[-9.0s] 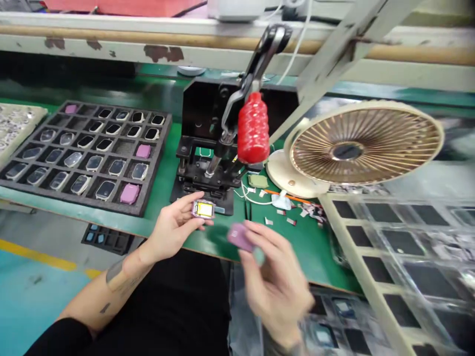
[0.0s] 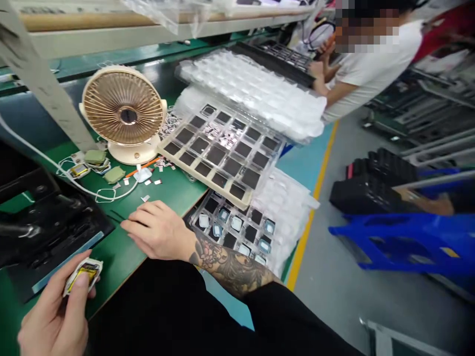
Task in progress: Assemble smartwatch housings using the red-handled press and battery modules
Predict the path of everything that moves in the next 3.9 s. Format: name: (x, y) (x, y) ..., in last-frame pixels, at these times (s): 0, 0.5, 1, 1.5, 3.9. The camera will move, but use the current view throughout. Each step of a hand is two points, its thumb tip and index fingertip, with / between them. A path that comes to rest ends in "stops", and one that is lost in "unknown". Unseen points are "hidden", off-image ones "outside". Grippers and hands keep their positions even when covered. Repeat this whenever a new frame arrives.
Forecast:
clear tray of blue covers and black squares: (234, 225) (234, 225) (237, 238) (254, 241) (343, 253)
right hand: (131, 233)/(125, 226) (151, 242)/(143, 234) (275, 239)/(278, 229) (296, 239)/(291, 231) (406, 273)/(391, 258)

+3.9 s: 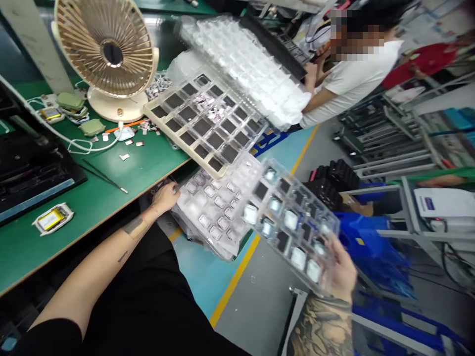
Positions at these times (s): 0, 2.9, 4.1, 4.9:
clear tray of blue covers and black squares: (289, 222) (250, 193) (250, 193) hidden
clear tray of white back covers: (243, 67) (268, 81) (311, 248) (232, 200)
left hand: (183, 191)/(179, 186) (211, 1)/(203, 12) (270, 188)/(262, 175) (205, 166)/(200, 160)
right hand: (328, 239)/(321, 230) (313, 94)/(336, 89) (333, 314)/(380, 337) (206, 235)/(199, 239)

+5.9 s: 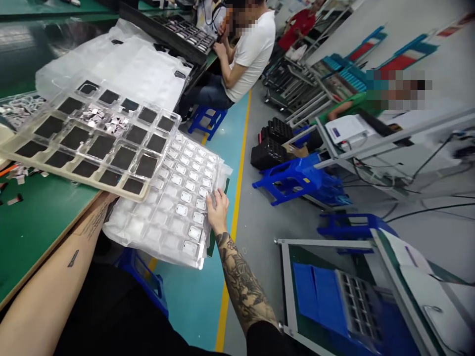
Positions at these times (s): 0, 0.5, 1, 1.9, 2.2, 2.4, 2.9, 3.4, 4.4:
clear tray of white back covers: (172, 198) (177, 200) (179, 202) outside stops
right hand: (207, 195)/(211, 193) (214, 196)/(222, 189) (196, 198)/(199, 190) unknown

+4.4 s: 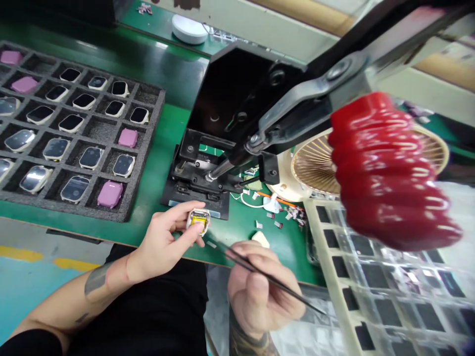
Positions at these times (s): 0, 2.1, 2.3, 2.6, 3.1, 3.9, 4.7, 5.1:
white watch housing with yellow battery: (198, 221) (222, 251) (213, 237) (207, 236) (218, 240) (210, 237) (208, 239) (203, 223)
black tweezers: (260, 274) (248, 233) stops
left hand: (203, 226)/(205, 207) (217, 253)/(224, 241) (215, 242)/(213, 231) (210, 243)/(211, 230) (217, 241)/(226, 240) (214, 239)/(208, 246) (210, 242)/(212, 245) (206, 228)/(202, 218)

